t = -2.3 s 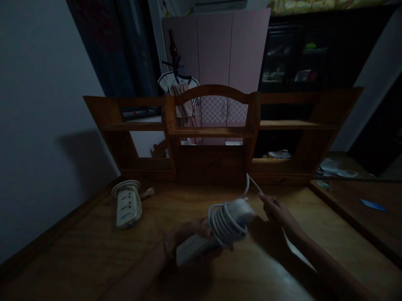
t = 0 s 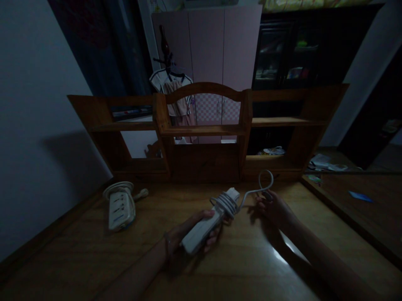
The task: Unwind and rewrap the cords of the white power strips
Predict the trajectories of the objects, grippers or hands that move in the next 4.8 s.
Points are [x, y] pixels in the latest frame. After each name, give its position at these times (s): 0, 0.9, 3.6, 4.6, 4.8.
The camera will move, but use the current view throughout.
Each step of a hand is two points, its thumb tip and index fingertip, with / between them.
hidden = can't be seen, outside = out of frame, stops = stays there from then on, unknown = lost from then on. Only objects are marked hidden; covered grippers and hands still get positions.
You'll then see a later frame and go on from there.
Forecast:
white power strip with blue sockets: [211, 222] [210, 221] [178, 191] [217, 235] [210, 216]
left hand: [212, 212]/[221, 227] [208, 210]/[219, 228] [177, 183]/[183, 186] [216, 231]/[222, 237] [212, 207]/[218, 220]
right hand: [264, 192]/[264, 195] [265, 192]/[270, 179] [241, 217]/[239, 218] [253, 197]/[253, 200] [257, 194]/[257, 198]

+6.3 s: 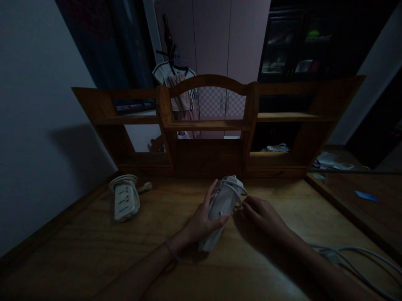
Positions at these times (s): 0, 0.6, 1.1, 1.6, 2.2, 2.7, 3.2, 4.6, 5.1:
white power strip with blue sockets: [220, 212] [224, 216] [226, 217] [225, 217] [230, 220] [230, 220] [230, 220] [231, 220] [233, 225]
left hand: [229, 216]/[216, 182] [232, 227]/[218, 185] [231, 231]/[220, 187] [230, 231]/[219, 187] [230, 239]/[223, 191] [232, 240]/[224, 192] [231, 239]/[224, 193] [232, 240]/[225, 193] [229, 245]/[235, 209]
right hand: [245, 203]/[244, 210] [247, 208]/[245, 210] [249, 207]/[245, 203] [245, 207]/[243, 207] [246, 212]/[241, 206] [246, 212]/[240, 205] [247, 213]/[241, 208] [246, 213]/[240, 210] [251, 200]/[249, 201]

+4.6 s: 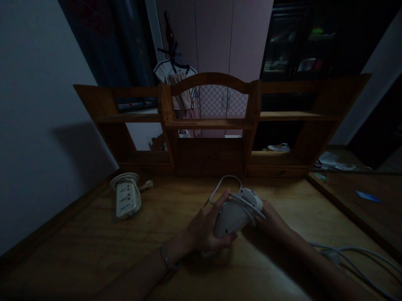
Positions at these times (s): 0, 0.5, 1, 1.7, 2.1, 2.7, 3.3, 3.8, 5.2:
white power strip with blue sockets: [232, 219] [235, 224] [223, 214] [221, 208] [223, 212] [204, 195] [213, 211] [202, 191] [217, 194]
left hand: [233, 239]/[226, 192] [231, 244]/[237, 208] [222, 224]/[237, 200] [223, 218]/[229, 195] [224, 219]/[233, 199] [205, 187]/[209, 185] [213, 200]/[230, 204] [208, 188]/[202, 176] [222, 206]/[212, 178]
right hand: [247, 212]/[241, 209] [252, 199]/[251, 200] [296, 181]/[291, 184] [253, 202]/[251, 195] [245, 205]/[238, 197] [265, 187]/[264, 188] [260, 190]/[263, 188] [275, 183]/[279, 183] [251, 193]/[249, 196]

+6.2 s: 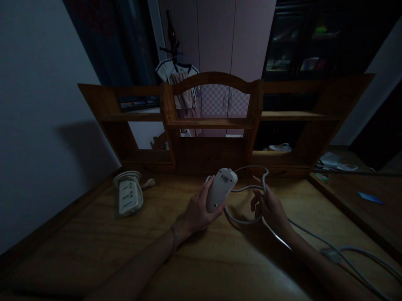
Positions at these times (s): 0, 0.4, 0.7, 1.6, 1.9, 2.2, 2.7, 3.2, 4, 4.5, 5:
right hand: [256, 192]/[256, 179] [264, 185]/[259, 185] [266, 185]/[262, 190] [258, 189]/[257, 187] [250, 194]/[251, 190] [251, 194]/[252, 190] [254, 195]/[254, 190] [257, 193]/[256, 190] [255, 193]/[256, 188] [261, 191]/[264, 182] [266, 193]/[270, 184]

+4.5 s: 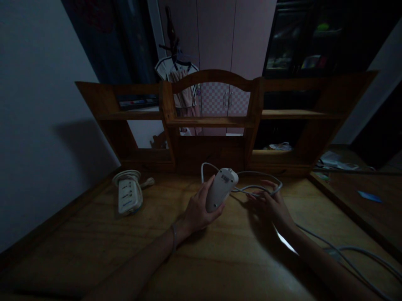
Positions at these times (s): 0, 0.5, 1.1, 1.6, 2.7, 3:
right hand: [261, 191]/[264, 182] [267, 192]/[270, 183] [264, 190]/[261, 186] [264, 190]/[272, 179] [268, 187]/[290, 175] [265, 188]/[288, 173]

